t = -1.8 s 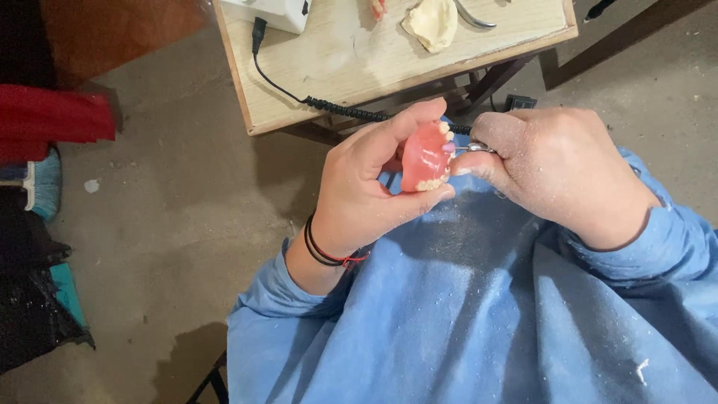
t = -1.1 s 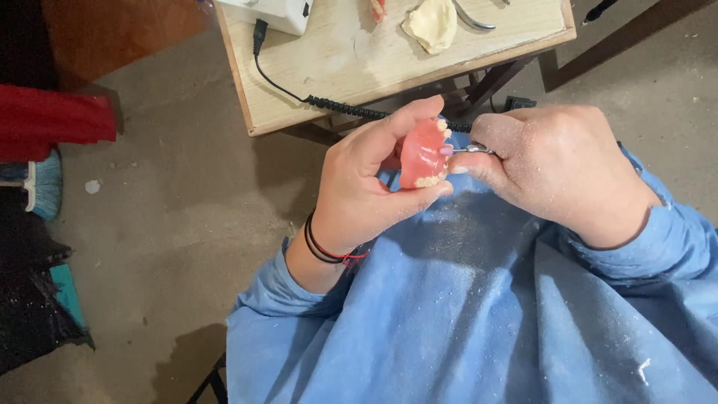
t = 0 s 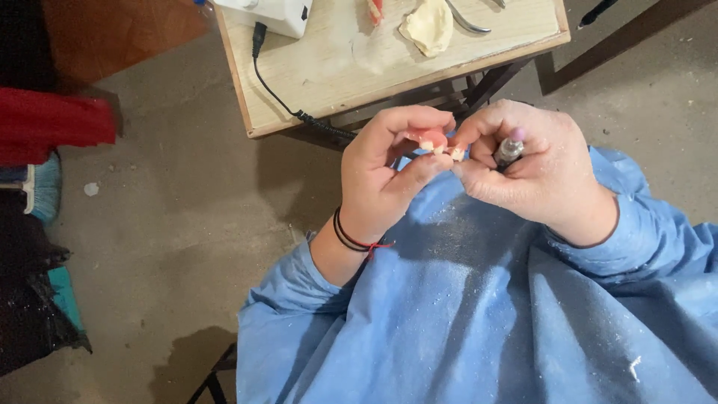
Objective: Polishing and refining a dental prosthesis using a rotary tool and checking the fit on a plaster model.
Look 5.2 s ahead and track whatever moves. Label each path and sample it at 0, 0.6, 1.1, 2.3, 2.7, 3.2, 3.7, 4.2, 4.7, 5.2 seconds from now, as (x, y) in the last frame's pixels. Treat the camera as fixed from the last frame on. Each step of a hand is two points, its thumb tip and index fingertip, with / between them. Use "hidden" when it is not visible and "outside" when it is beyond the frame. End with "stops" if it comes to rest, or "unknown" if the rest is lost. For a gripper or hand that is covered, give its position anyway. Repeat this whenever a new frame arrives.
pink upper partial denture: (435, 143) (448, 154) (442, 136) (448, 154) (449, 154) (450, 150) (452, 175) (457, 161) (456, 169) (441, 173)
corded rotary handpiece: (508, 151) (513, 157) (499, 187) (524, 198) (515, 177) (507, 166) (518, 167) (508, 142) (504, 149) (507, 135)
left hand: (447, 153)/(441, 121) (432, 157)/(444, 143) (447, 172)/(447, 126) (445, 181)/(447, 164) (452, 179)/(453, 161) (454, 170)/(459, 175) (458, 184)/(450, 194) (475, 231)/(459, 113) (475, 192)/(465, 137) (464, 202)/(434, 148)
right hand: (464, 159)/(463, 150) (460, 164)/(465, 154) (470, 145)/(459, 154) (520, 217)/(460, 180) (464, 183)/(463, 178) (471, 167)/(480, 173) (470, 181)/(465, 172) (473, 138)/(475, 160) (484, 148)/(480, 169) (489, 145)/(496, 125)

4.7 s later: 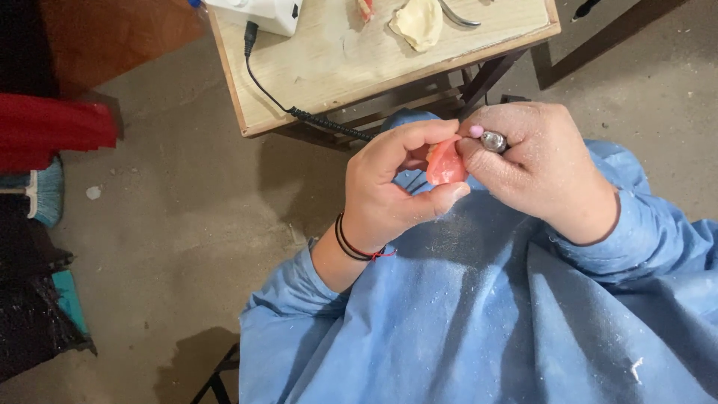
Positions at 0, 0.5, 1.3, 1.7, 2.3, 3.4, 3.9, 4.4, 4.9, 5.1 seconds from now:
pink upper partial denture: (445, 163) (428, 166) (428, 177) (427, 179) (424, 179) (422, 171) stops
corded rotary handpiece: (494, 141) (496, 127) (468, 150) (466, 152) (469, 149) stops
left hand: (464, 185)/(452, 130) (452, 195)/(420, 141) (449, 195)/(409, 167) (452, 192)/(412, 171) (445, 193)/(408, 169) (447, 195)/(415, 139) (449, 197)/(420, 141) stops
right hand: (473, 141)/(470, 162) (477, 138)/(485, 118) (459, 164)/(502, 160) (457, 166)/(497, 160) (458, 161)/(512, 169) (463, 151)/(511, 164) (464, 152)/(515, 168) (458, 158)/(512, 164) stops

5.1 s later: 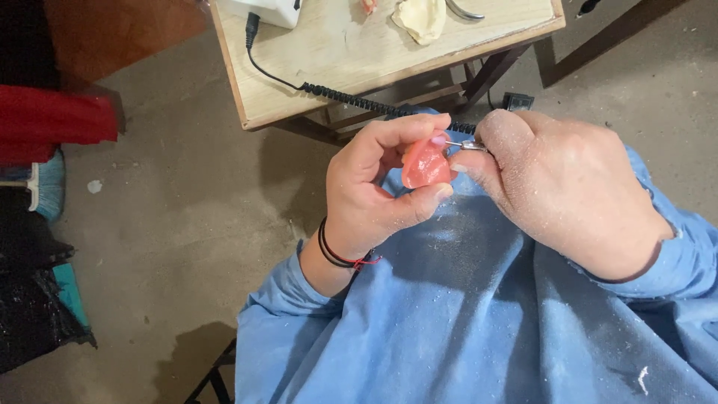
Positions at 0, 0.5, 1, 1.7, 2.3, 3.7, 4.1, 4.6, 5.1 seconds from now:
pink upper partial denture: (426, 163) (425, 166) (427, 177) (427, 172) (428, 160) (307, 59) (317, 53) (329, 46) (475, 81)
corded rotary handpiece: (475, 146) (485, 160) (489, 166) (490, 163) (524, 125) (438, 97) (338, 18) (347, 23) (348, 30)
left hand: (449, 190)/(426, 133) (446, 190)/(429, 137) (447, 190)/(442, 144) (447, 191)/(443, 140) (443, 192)/(430, 132) (289, 51)/(297, 56) (307, 31)/(302, 21) (320, 37)/(328, 29) (431, 46)/(422, 37)
right hand: (462, 155)/(517, 159) (463, 173)/(523, 171) (452, 180)/(525, 176) (451, 174)/(527, 174) (480, 135)/(556, 138) (421, 88)/(414, 63) (333, 36)/(323, 9) (353, 34)/outside (476, 76)/(460, 73)

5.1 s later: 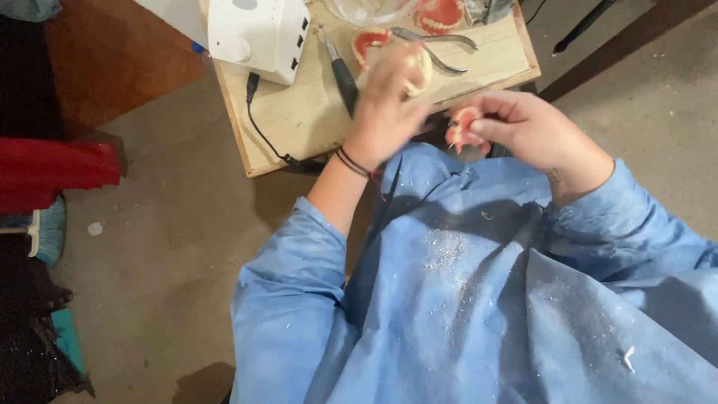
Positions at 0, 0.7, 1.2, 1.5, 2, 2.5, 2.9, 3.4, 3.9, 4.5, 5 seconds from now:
pink upper partial denture: (466, 128) (535, 128) (518, 165) (534, 182) (546, 234) (543, 232) (529, 254) (521, 258) (509, 252) (501, 241) (495, 227)
cream plaster dental model: (413, 70) (457, 120) (505, 177) (523, 185) (543, 219) (535, 220) (526, 235) (518, 239) (518, 235) (516, 226) (522, 217)
left hand: (423, 97)/(414, 92) (492, 157)/(455, 92) (520, 202)/(525, 139) (534, 216)/(531, 154) (543, 254)/(530, 202) (527, 225)/(534, 197) (513, 261)/(519, 215) (509, 257)/(507, 214) (509, 262)/(504, 208) (514, 242)/(501, 205) (513, 229)/(505, 211)
right hand: (466, 124)/(451, 121) (539, 127)/(539, 108) (531, 166)/(538, 156) (550, 175)/(562, 167) (582, 257)/(553, 198) (554, 254)/(549, 205) (541, 268)/(532, 208) (533, 274)/(528, 219) (539, 260)/(531, 220) (526, 246)/(530, 211) (548, 238)/(533, 179)

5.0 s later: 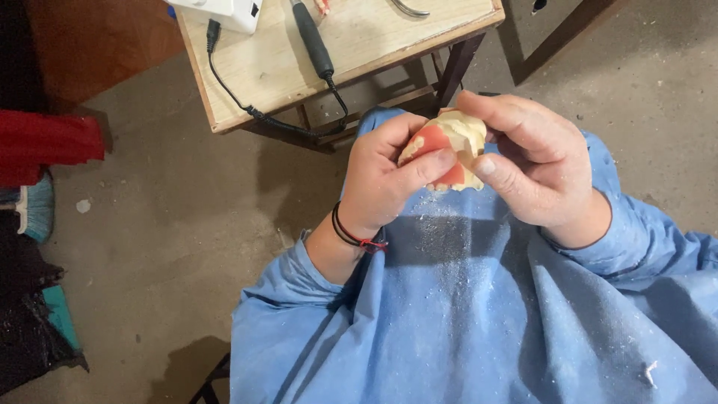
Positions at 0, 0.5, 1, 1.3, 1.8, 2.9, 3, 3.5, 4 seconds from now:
pink upper partial denture: (432, 154) (427, 147) (403, 124) (380, 112) (271, 89) (291, 37) (293, 37) (294, 22) (344, 163)
corded rotary handpiece: (311, 34) (311, 34) (311, 34) (311, 34) (311, 34) (368, 26) (383, 36) (417, 71) (401, 132)
cream plaster dental model: (458, 141) (452, 140) (416, 125) (392, 113) (384, 34) (375, 22) stops
left hand: (449, 154)/(446, 141) (441, 157)/(431, 121) (389, 115)/(397, 92) (366, 108)/(368, 86) (275, 85)/(262, 72) (283, 33)/(279, 19) (277, 30)/(279, 24) (292, 23)/(283, 28) (350, 148)/(330, 121)
right hand: (479, 158)/(466, 99) (483, 125)/(461, 118) (413, 77)/(390, 122) (380, 67)/(364, 106) (378, 27)/(379, 16) (371, 51)/(359, 14) (373, 38)/(369, 27) (385, 62)/(399, 71) (380, 155)/(358, 138)

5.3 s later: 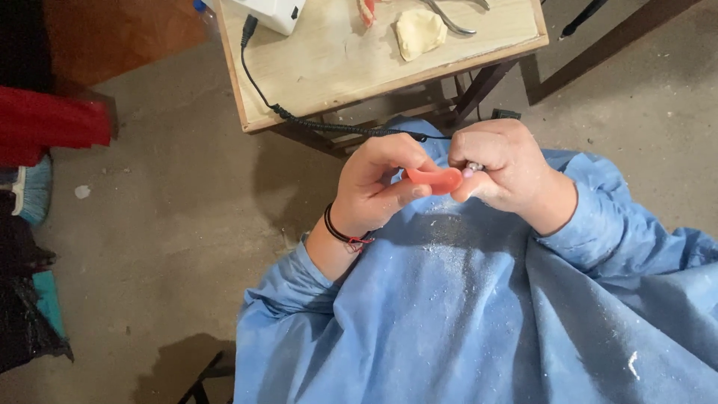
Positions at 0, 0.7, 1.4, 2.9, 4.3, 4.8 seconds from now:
pink upper partial denture: (435, 180) (439, 175) (443, 174) (446, 162) (451, 190) (450, 195)
left hand: (429, 190)/(420, 160) (431, 179)/(428, 159) (436, 180)/(433, 162) (440, 170)/(433, 153) (442, 194)/(447, 181) (436, 195)/(444, 184)
right hand: (456, 194)/(458, 175) (458, 181)/(467, 173) (460, 181)/(465, 173) (467, 155)/(468, 169) (470, 208)/(458, 181) (469, 212)/(453, 189)

